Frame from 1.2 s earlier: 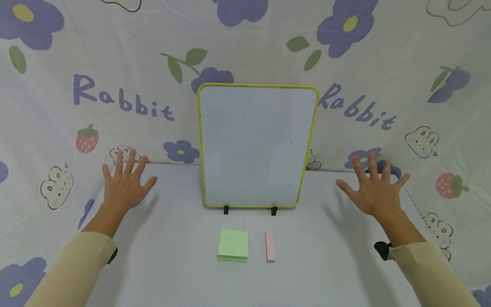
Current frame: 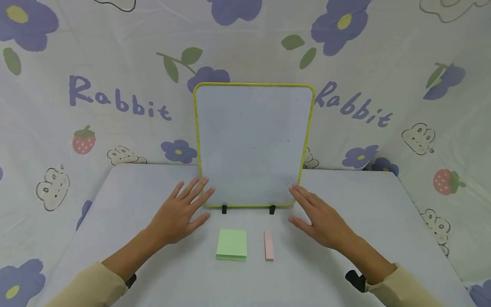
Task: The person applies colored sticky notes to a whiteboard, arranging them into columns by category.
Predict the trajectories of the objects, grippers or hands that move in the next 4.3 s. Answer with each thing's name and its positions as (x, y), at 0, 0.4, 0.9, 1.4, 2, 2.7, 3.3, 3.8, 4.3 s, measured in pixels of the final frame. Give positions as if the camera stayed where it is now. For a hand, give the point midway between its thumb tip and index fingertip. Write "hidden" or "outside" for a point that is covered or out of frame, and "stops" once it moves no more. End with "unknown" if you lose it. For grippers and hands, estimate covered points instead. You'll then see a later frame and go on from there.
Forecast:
left hand: (219, 198) (236, 217) (250, 234) (257, 244) (260, 249) (265, 250) stops
right hand: (290, 200) (280, 218) (275, 234) (273, 238) (272, 237) (272, 236) stops

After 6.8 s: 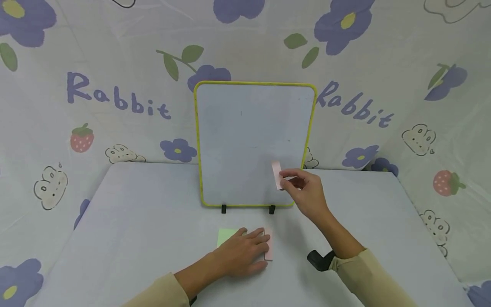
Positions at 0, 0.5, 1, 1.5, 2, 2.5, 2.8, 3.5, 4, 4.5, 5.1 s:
narrow pink sticky note: (278, 176) (279, 148) (282, 134) (283, 128) stops
left hand: (269, 248) (269, 247) (268, 246) (275, 211) (278, 142) (285, 132) (286, 131) (281, 132) (279, 133) (280, 136) (280, 139)
right hand: (281, 177) (282, 152) (285, 140) (286, 135) (287, 134) (286, 132) (287, 132) (289, 132) (286, 131) (286, 133) (287, 138)

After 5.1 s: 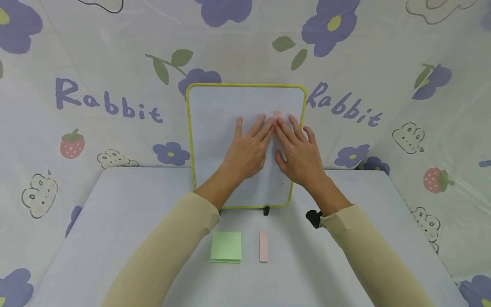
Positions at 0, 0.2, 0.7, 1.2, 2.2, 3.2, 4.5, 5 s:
narrow pink sticky note: (263, 246) (263, 246) (263, 246) (263, 246) (263, 246) (263, 245) (270, 191) (272, 171)
left hand: (271, 140) (270, 142) (260, 169) (255, 213) (258, 237) (259, 241) stops
right hand: (278, 139) (278, 140) (280, 169) (275, 207) (268, 223) (266, 223) (276, 176) (279, 157)

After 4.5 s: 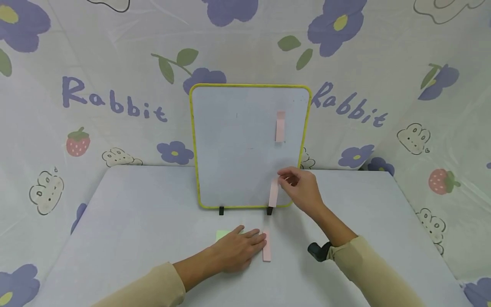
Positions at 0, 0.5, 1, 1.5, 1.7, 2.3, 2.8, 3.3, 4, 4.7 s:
narrow pink sticky note: (274, 191) (276, 171) (277, 162) (276, 161) stops
left hand: (263, 240) (262, 240) (263, 240) (265, 236) (271, 214) (276, 162) (274, 163) stops
right hand: (280, 176) (283, 157) (285, 150) (284, 148) (284, 147) (283, 148) (282, 148) (281, 150) (281, 161) (280, 169)

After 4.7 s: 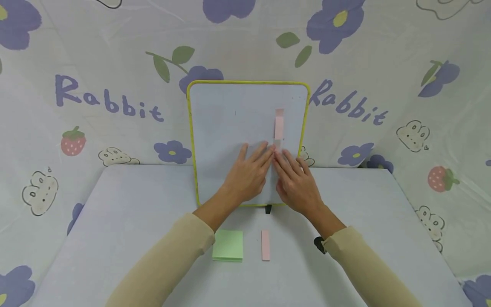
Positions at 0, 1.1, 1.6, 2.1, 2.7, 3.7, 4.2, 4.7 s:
right hand: (278, 168) (264, 192) (251, 228) (247, 239) (246, 238) (242, 236) (242, 231) (242, 229)

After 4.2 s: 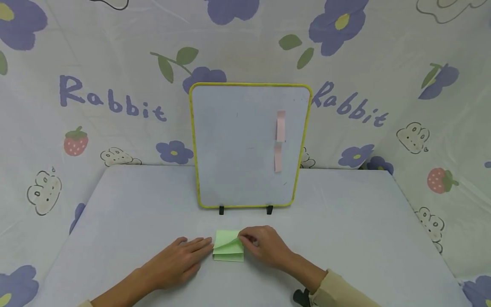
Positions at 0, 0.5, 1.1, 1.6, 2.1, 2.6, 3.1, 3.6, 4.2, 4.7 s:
square green sticky note: (228, 240) (228, 239) (227, 238) (227, 234) (228, 228) (228, 221) (226, 204) (233, 191) (236, 156) (241, 128)
right hand: (243, 231) (244, 229) (243, 227) (243, 224) (244, 218) (245, 212) (246, 202) (252, 188) (254, 161) (260, 137)

